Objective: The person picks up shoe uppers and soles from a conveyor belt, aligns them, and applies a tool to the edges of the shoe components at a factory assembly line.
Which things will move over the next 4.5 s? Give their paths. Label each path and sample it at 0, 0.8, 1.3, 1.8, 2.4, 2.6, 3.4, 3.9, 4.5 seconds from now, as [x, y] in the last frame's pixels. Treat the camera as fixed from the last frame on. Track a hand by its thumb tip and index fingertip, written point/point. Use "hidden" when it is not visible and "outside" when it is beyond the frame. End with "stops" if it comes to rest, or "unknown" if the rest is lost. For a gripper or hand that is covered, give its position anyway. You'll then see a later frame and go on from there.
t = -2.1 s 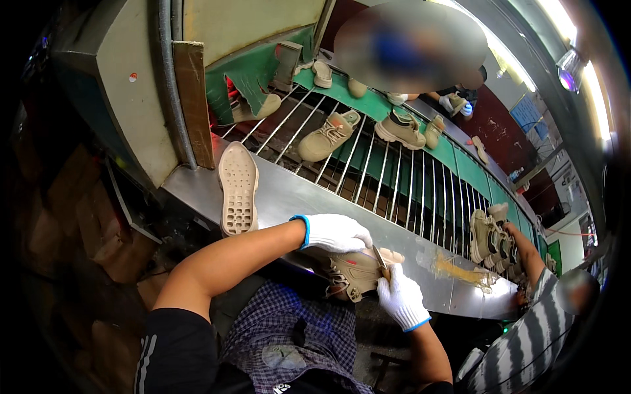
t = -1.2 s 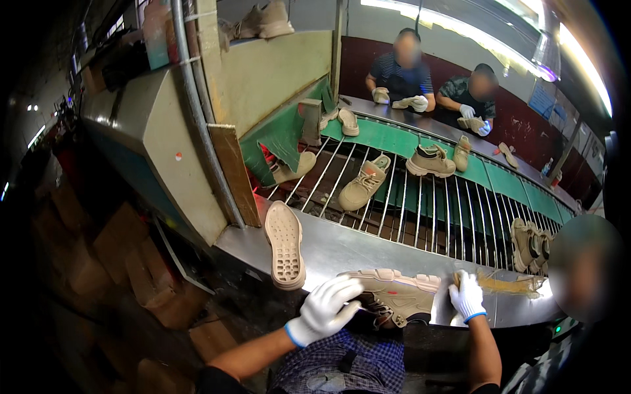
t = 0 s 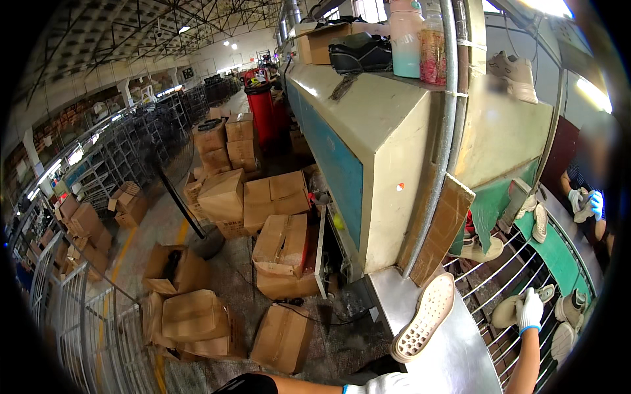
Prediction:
beige laced shoe upper: [515, 309] outside outside outside outside outside outside outside outside
beige rubber sole: [424, 317] [424, 317] [426, 332] outside outside outside outside outside outside
left hand: outside/[431, 372] outside [453, 299]/[447, 276] outside outside outside outside outside outside/[427, 385]
right hand: [521, 302]/[527, 295] outside outside outside outside outside outside outside outside

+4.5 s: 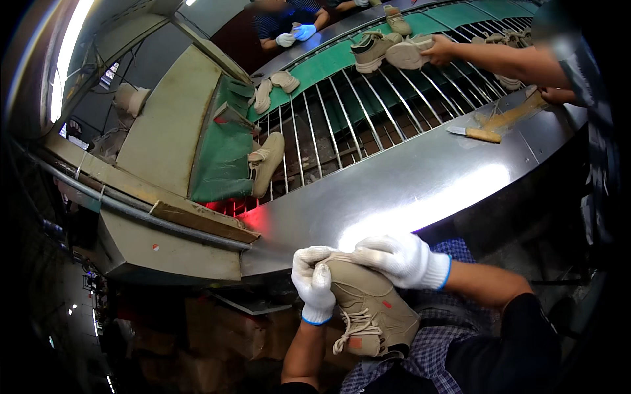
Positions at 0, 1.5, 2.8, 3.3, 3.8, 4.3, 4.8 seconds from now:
beige laced shoe upper: [369, 307] [358, 305] [400, 297] [405, 293] [400, 299] [395, 297] [370, 301]
beige rubber sole: [345, 256] [353, 271] [388, 237] [394, 241] [393, 254] [381, 256] [338, 308]
left hand: [325, 263]/[323, 252] [305, 265]/[324, 258] [381, 244]/[385, 231] [390, 262]/[382, 242] [377, 280]/[385, 246] [380, 274]/[374, 260] [362, 241]/[368, 234]
right hand: [369, 265]/[353, 250] [389, 306]/[372, 271] [401, 273]/[385, 225] [412, 257]/[403, 227] [416, 262]/[402, 229] [401, 257]/[387, 204] [367, 280]/[366, 210]

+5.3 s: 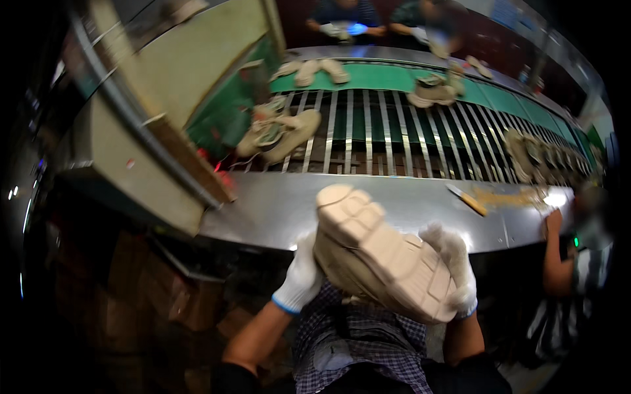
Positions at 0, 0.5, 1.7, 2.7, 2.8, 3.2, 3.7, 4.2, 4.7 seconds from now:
wooden-handled knife: [467, 200] [467, 200] [467, 200] [467, 200] [467, 200] [467, 200] [452, 169] [412, 185] [413, 208]
beige laced shoe upper: [360, 276] [397, 279] [391, 281] [401, 221] [401, 219] [367, 191] [357, 174] [382, 178] [344, 177]
beige rubber sole: [389, 251] [396, 304] [393, 306] [428, 195] [428, 193] [393, 165] [364, 139] [389, 144] [355, 140]
left hand: [306, 236]/[339, 227] [390, 267]/[397, 249] [381, 320]/[372, 291] [412, 252]/[390, 210] [412, 248]/[390, 207] [379, 214]/[342, 178] [378, 196]/[337, 171] [397, 201]/[370, 174] [357, 191]/[320, 167]
right hand: [452, 309]/[436, 241] [390, 325]/[412, 277] [390, 322]/[405, 281] [434, 192]/[422, 177] [432, 184]/[417, 177] [429, 182]/[420, 164] [450, 190]/[453, 170] [410, 205]/[411, 176] [408, 220]/[405, 191]

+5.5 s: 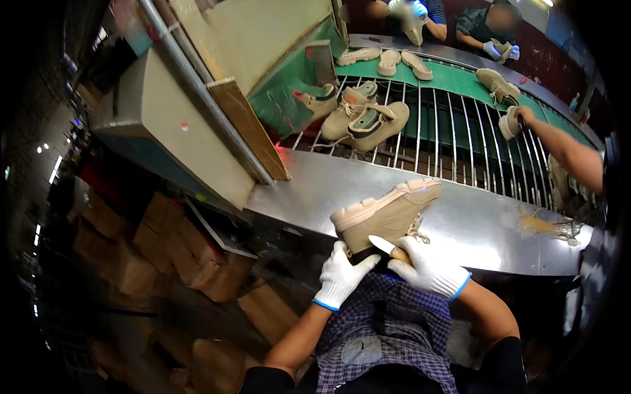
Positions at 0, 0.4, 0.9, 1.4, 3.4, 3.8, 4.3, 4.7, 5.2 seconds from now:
wooden-handled knife: [391, 250] [376, 233] [419, 199] [384, 219] [474, 220] stops
beige laced shoe upper: [386, 223] [387, 210] [390, 209] [399, 198] [449, 238] [428, 261] [418, 265] [420, 258] [484, 141]
beige rubber sole: [383, 199] [387, 187] [398, 181] [401, 178] [465, 222] [450, 252] [442, 266] [443, 256] [502, 147]
left hand: [374, 259]/[346, 249] [374, 244]/[348, 196] [378, 234]/[365, 184] [381, 226]/[372, 180] [458, 279]/[476, 259] [443, 311]/[458, 302] [415, 318]/[432, 313] [414, 310]/[433, 303] [388, 256]/[381, 229]
right hand: [394, 266]/[401, 249] [382, 246]/[397, 234] [422, 209]/[438, 204] [388, 227]/[395, 218] [484, 244]/[496, 228] [458, 280]/[468, 275] [435, 241]/[441, 251] [439, 273]/[430, 249] [507, 175]/[498, 171]

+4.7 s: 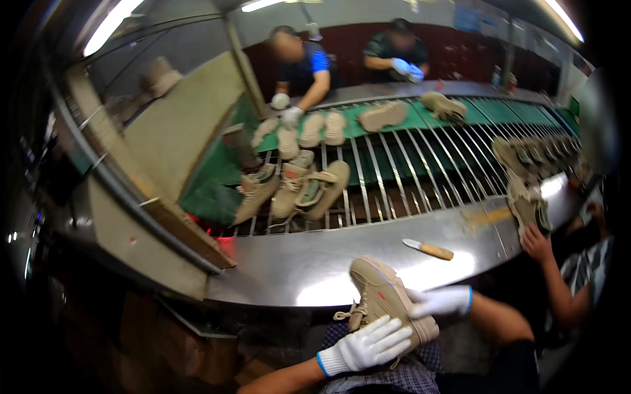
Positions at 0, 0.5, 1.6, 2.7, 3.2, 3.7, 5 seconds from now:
beige laced shoe upper: [383, 303] [416, 172] hidden hidden hidden hidden hidden
beige rubber sole: [404, 294] [435, 170] hidden hidden hidden hidden hidden
left hand: [394, 348]/[408, 337] [351, 312]/[334, 294] [493, 361]/[498, 352] unknown
right hand: [405, 310]/[393, 290] [448, 194]/[439, 192] [483, 383]/[476, 383] outside outside outside unknown

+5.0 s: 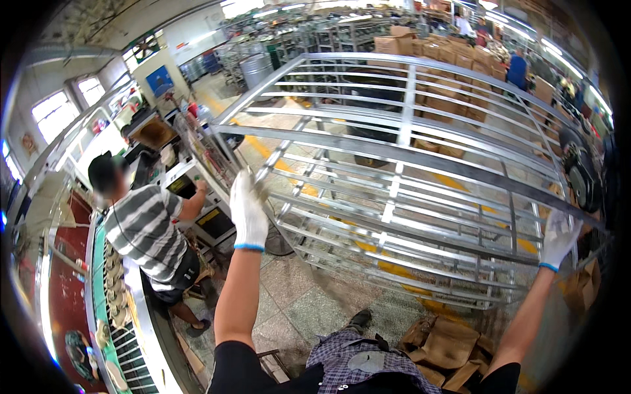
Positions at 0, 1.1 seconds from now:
metal shoe rack: [404, 172] [445, 128]
left hand: [243, 172]/[248, 170] [215, 124]/[216, 132]
right hand: [576, 219]/[569, 208] [555, 193]/[552, 182]

